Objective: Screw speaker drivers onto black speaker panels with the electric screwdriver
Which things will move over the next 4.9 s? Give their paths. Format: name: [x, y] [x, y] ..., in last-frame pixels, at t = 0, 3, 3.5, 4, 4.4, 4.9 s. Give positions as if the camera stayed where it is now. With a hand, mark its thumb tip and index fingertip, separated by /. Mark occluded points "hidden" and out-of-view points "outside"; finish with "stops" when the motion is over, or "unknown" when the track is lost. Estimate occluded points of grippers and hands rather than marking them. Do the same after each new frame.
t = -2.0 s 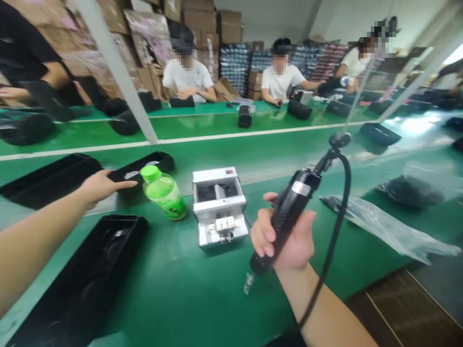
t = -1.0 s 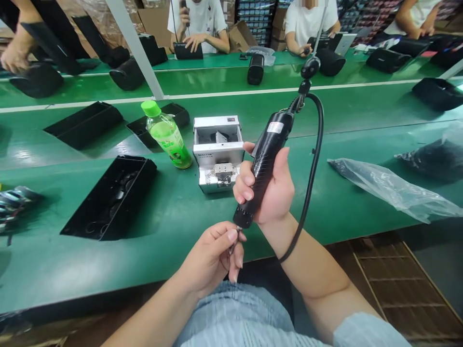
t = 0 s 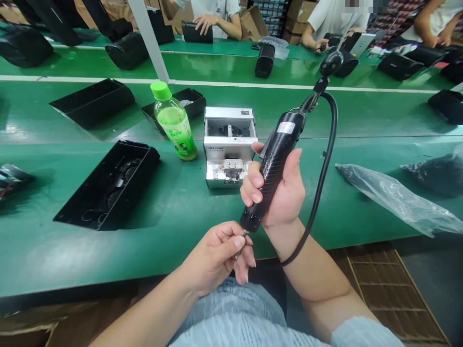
black electric screwdriver: [273, 170] [291, 146] stops
black speaker panel: [94, 103] hidden [202, 223] stops
round speaker driver with red wire: hidden hidden hidden outside [101, 317] [158, 220]
round speaker driver with red wire: hidden hidden hidden outside [131, 290] [217, 222]
left hand: [246, 237]/[246, 245] [11, 195]/outside outside outside [64, 277]/[188, 233] [158, 227]/[171, 203]

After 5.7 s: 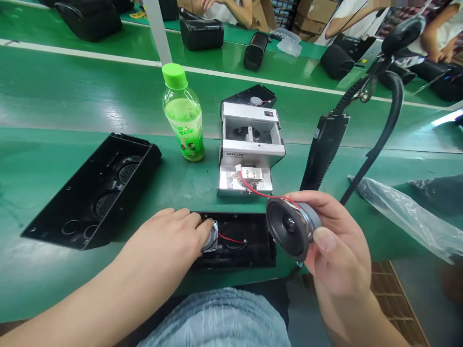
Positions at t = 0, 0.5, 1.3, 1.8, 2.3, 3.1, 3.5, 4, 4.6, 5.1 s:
black electric screwdriver: [323, 156] [323, 156] [323, 156] [323, 156] [323, 156] [323, 156] [323, 156] [323, 156] [311, 160] outside
round speaker driver with red wire: [205, 236] [205, 235] [203, 234] [203, 234] [202, 234] [202, 233] [204, 234] [203, 234] [189, 234] [183, 224]
round speaker driver with red wire: [293, 227] [283, 236] [232, 233] [233, 232] [235, 231] [234, 232] [234, 235] [235, 235] [226, 231] [228, 231]
left hand: [184, 241]/[205, 231] [216, 236]/[223, 244] [193, 238]/[211, 239] [191, 240]/[208, 239] [188, 240]/[207, 238] [197, 237]/[210, 238] [201, 237]/[207, 241] [198, 241]/[207, 241] [174, 239]/[191, 224] [225, 241]/[231, 230]
right hand: [314, 229]/[294, 200] [284, 248]/[284, 213] [239, 247]/[229, 235] [243, 249]/[229, 230] [241, 248]/[229, 232] [244, 249]/[231, 236] [242, 247]/[233, 236] [243, 249]/[233, 237] [309, 155]/[306, 144] unknown

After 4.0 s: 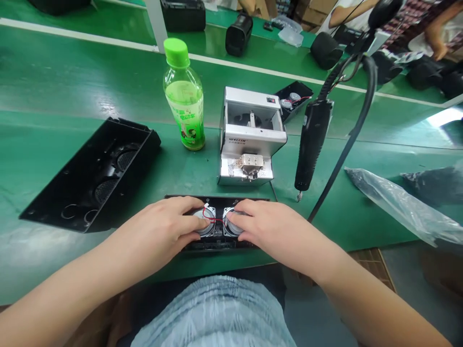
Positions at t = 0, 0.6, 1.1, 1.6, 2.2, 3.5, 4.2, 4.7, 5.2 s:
black electric screwdriver: [313, 145] [310, 148] outside [360, 71] [334, 75] [323, 157] [311, 165] [357, 99] [369, 136]
round speaker driver with red wire: [203, 221] [189, 221] [180, 212] stops
round speaker driver with red wire: [234, 222] [226, 217] [227, 218] stops
left hand: [199, 226]/[207, 228] [174, 225]/[191, 210] [225, 228]/[230, 218] [222, 228]/[229, 221] [221, 229]/[228, 220] [225, 225]/[228, 214] stops
right hand: [242, 235]/[232, 224] [308, 143]/[305, 133] unknown

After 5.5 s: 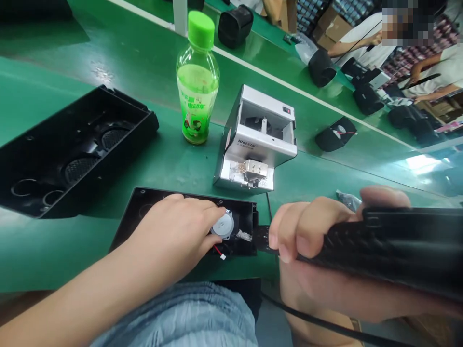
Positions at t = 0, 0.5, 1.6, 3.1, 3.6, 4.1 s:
black electric screwdriver: [376, 246] [330, 241] [403, 264] [291, 206] [284, 207] hidden
black speaker panel: [188, 223] [188, 223] [188, 223] [190, 232] stops
round speaker driver with red wire: [222, 224] [224, 224] [222, 224] [232, 232] stops
left hand: [214, 233]/[222, 220] [215, 231]/[222, 219] [220, 251]/[225, 222] [228, 271]/[236, 256] [225, 268]/[234, 254] [232, 267]/[240, 260]

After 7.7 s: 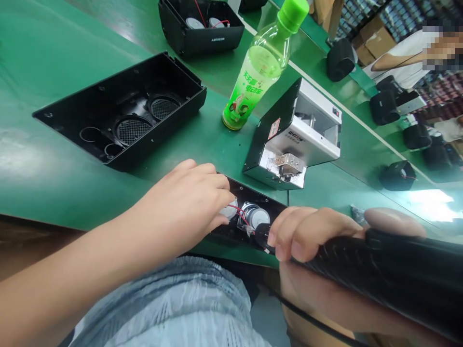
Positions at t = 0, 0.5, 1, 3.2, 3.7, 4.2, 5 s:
black electric screwdriver: [376, 270] [361, 270] [384, 331] hidden hidden [410, 159] [406, 158]
black speaker panel: [233, 212] [233, 212] [231, 214] [253, 208] [253, 208] [236, 213] [236, 213]
round speaker driver with red wire: [228, 209] [229, 207] [228, 211] hidden [236, 196] [225, 204] [225, 206]
left hand: [223, 218]/[229, 206] [223, 220]/[228, 207] [217, 222]/[220, 216] [273, 210]/[278, 223] [256, 224]/[247, 181] [219, 217]/[226, 203] [222, 217]/[223, 202]
right hand: [346, 283]/[327, 217] [346, 235]/[363, 249] [274, 273]/[310, 271] unknown

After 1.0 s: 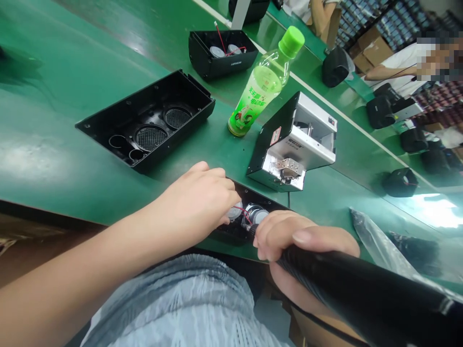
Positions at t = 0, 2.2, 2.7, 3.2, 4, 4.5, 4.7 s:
black electric screwdriver: [358, 287] hidden hidden [378, 163] [374, 163] [367, 177] [389, 153]
black speaker panel: [237, 212] [258, 205] [258, 205] [242, 212] stops
round speaker driver with red wire: [234, 209] hidden [244, 194] [231, 204] stops
left hand: [225, 220]/[227, 214] [276, 206]/[280, 217] [261, 218]/[252, 182] [226, 215]/[232, 203] [228, 215]/[230, 201] [228, 213]/[224, 206] [224, 212]/[229, 199]

